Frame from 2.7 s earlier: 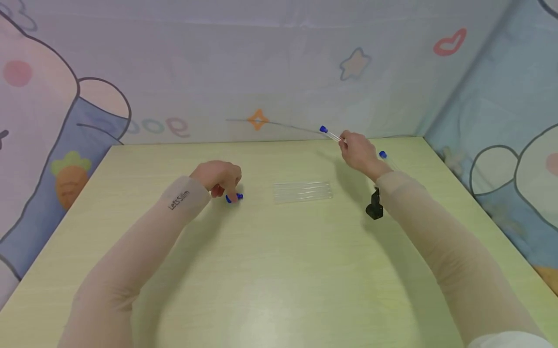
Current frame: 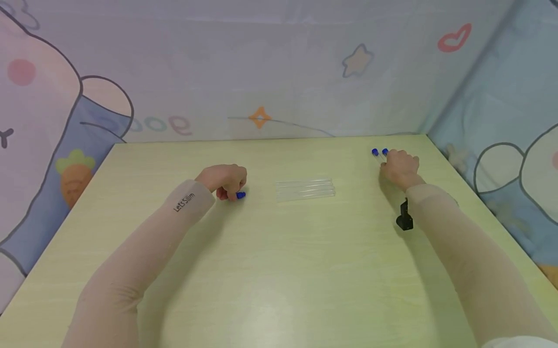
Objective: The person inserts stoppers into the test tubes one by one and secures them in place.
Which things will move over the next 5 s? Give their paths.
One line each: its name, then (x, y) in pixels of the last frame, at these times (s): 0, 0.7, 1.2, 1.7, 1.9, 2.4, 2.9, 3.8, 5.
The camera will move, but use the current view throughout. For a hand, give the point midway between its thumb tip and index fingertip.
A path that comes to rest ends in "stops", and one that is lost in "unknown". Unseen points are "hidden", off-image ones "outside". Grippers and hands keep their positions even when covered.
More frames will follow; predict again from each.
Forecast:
clear test tube: (304, 182) (304, 182) (304, 182) (304, 182) (304, 182) (304, 182) (304, 181) (311, 170) (324, 150)
right hand: (378, 165) (373, 161) (351, 154) (331, 159) (325, 163) (312, 173) (302, 180) (308, 169) (309, 151)

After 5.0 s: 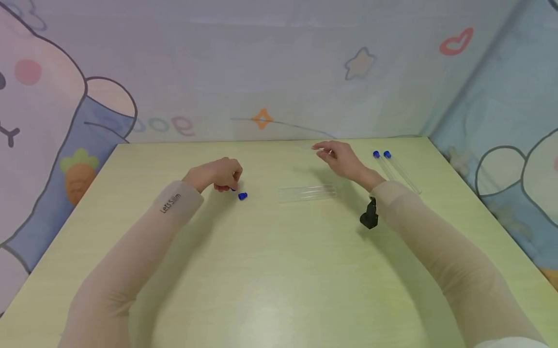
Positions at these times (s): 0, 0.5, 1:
blue stopper: (234, 189) (250, 162) (259, 151)
left hand: (237, 186) (249, 163) (257, 154)

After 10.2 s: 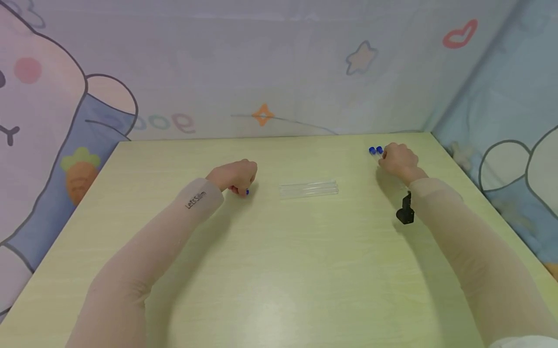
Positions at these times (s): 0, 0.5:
right hand: (376, 162) (356, 157)

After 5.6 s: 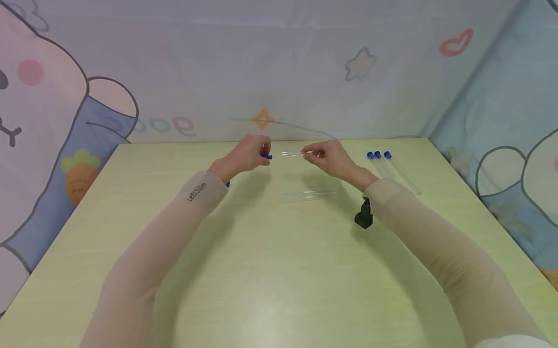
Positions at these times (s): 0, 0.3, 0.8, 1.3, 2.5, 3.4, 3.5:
blue stopper: (268, 157) (270, 157) (275, 157) (277, 157) (283, 158) stops
left hand: (268, 161) (270, 161) (274, 161) (276, 161) (280, 162) stops

